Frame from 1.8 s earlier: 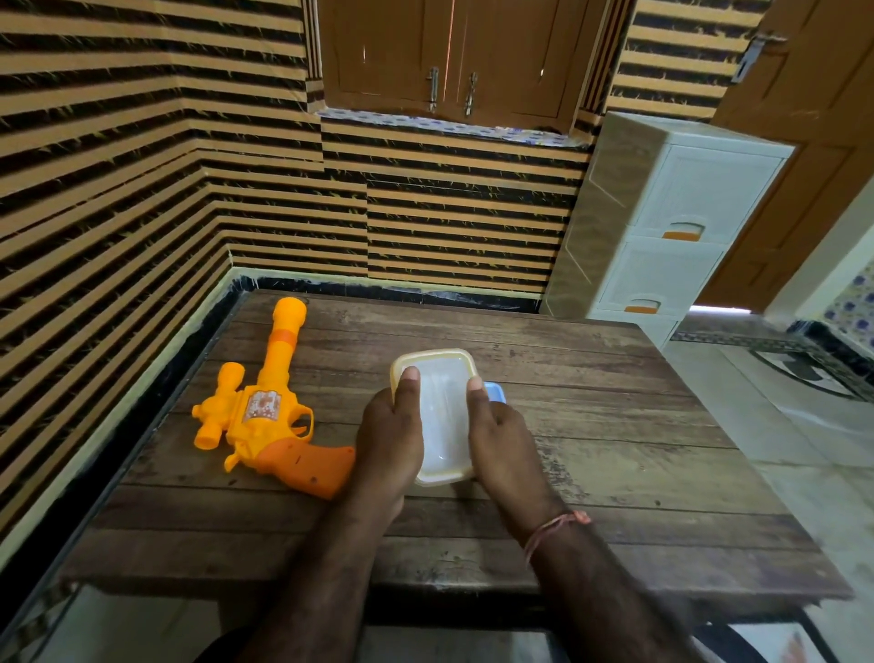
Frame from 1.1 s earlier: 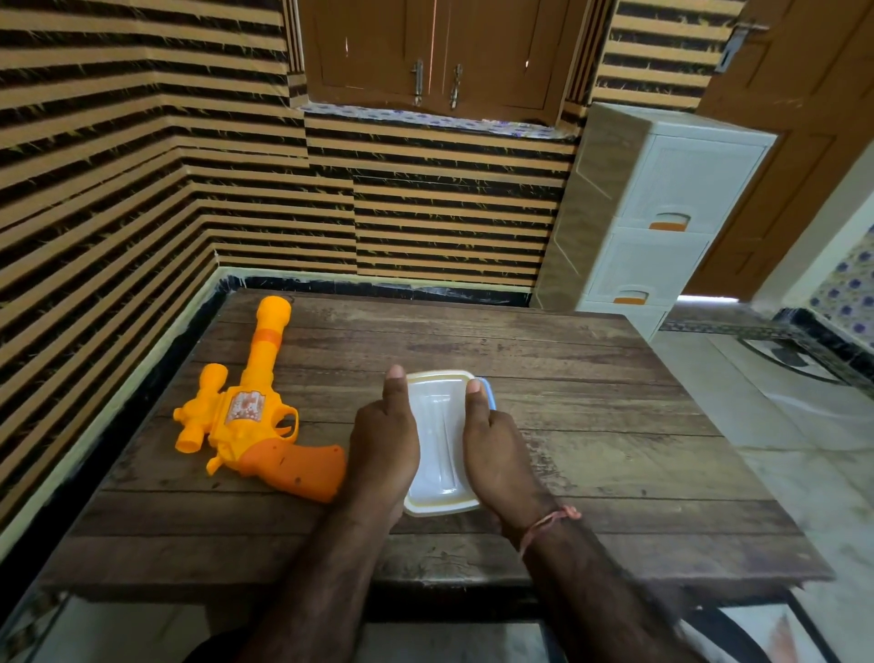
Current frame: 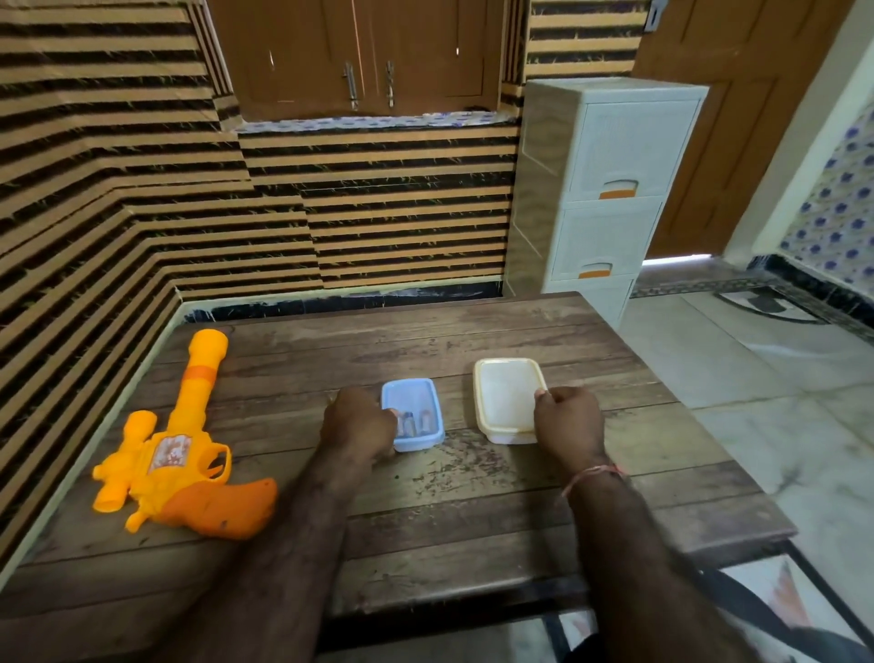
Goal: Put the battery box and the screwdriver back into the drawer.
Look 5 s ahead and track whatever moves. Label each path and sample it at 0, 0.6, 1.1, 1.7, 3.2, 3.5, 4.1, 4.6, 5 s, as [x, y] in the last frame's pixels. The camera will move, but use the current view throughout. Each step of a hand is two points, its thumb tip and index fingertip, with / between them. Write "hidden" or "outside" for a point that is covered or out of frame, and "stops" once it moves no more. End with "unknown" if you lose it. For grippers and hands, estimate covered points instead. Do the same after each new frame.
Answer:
cream plastic container: [509, 399] [505, 418] [493, 410] [495, 409] outside outside outside [868, 14] [750, 76]
small blue battery box: [412, 413] [502, 380] [508, 380] [506, 381] outside outside outside outside [756, 74]
yellow screwdriver: hidden [372, 435] [372, 435] [384, 362] hidden hidden outside outside [699, 112]
left hand: [393, 408]/[380, 417] [483, 377]/[467, 375] [363, 401]/[339, 396] [390, 381]/[388, 345] outside outside outside [751, 67]/[754, 60] [663, 168]/[661, 167]
right hand: [543, 393]/[537, 405] [540, 364]/[518, 401] [517, 367]/[516, 387] [521, 373]/[514, 378] outside outside outside outside/[845, 20] [753, 64]/[731, 79]

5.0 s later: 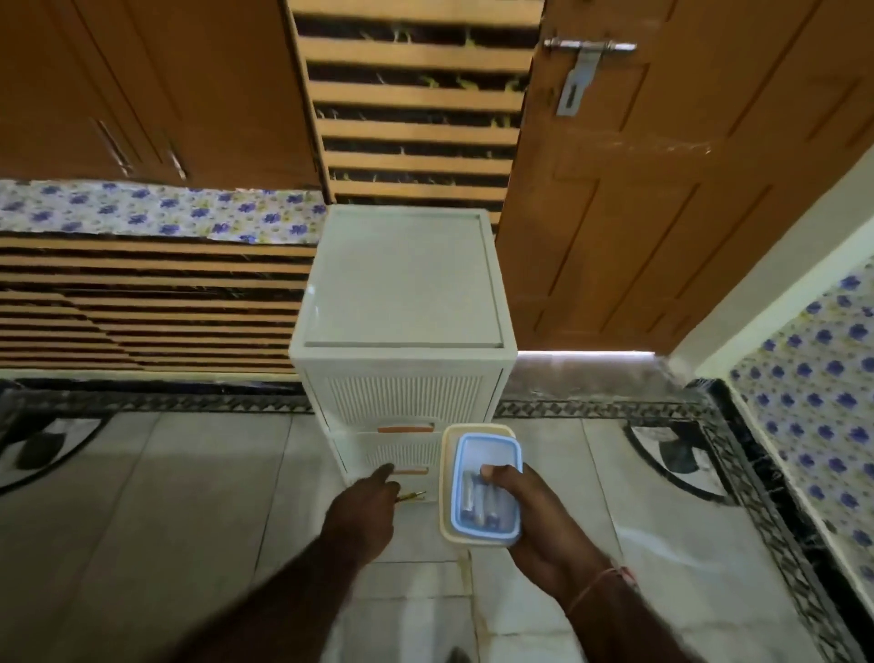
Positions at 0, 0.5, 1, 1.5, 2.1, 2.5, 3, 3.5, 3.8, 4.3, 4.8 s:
cream plastic container: [477, 485] [460, 430] [437, 524] [461, 577] [477, 464] [428, 466] [407, 437] [419, 413] [422, 414] [424, 413] [402, 419]
small blue battery box: [486, 485] [469, 444] [467, 507] [505, 522] [496, 465] [441, 460] [419, 421] [430, 403] [430, 403] [434, 403] [418, 408]
yellow screwdriver: [403, 498] [415, 461] hidden hidden hidden [369, 456] [372, 420] [389, 393] [390, 392] [393, 389] hidden
ribbed white drawer flap with orange handle: [404, 396] [397, 399] [393, 449] [392, 415] [409, 380] stops
left hand: [386, 509]/[402, 484] [396, 468]/[405, 456] [382, 585]/[404, 549] [384, 488]/[393, 459] [400, 402]/[382, 375] [374, 468]/[383, 460] [385, 416]/[373, 416] [394, 400]/[387, 399] [392, 389]/[399, 402] [407, 405]/[416, 406] [378, 418]/[391, 422]
right hand: [481, 475]/[465, 457] [465, 443]/[455, 434] [471, 486]/[457, 473] [508, 486]/[492, 459] [498, 455]/[485, 443] [433, 452]/[450, 452] [415, 412]/[430, 416] [432, 390]/[438, 391] [435, 398]/[441, 392] [444, 396]/[450, 394] [442, 428]/[453, 414]

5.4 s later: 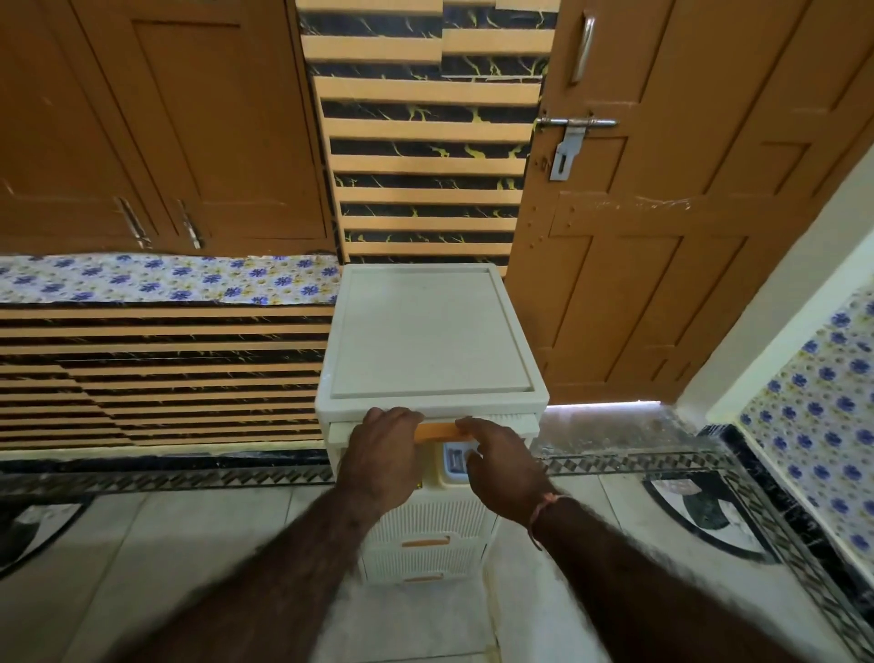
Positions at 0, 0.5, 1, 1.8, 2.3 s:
ribbed white drawer flap with orange handle: [436, 428] [434, 429] [432, 428] [432, 500] [432, 468]
left hand: [413, 445]/[422, 403] [423, 462]/[427, 439] [412, 455]/[418, 433] [411, 591]/[412, 574] [414, 554]/[410, 504]
right hand: [470, 450]/[460, 419] [460, 465]/[446, 431] [442, 458]/[441, 427] [454, 588]/[454, 578] [466, 566]/[453, 509]

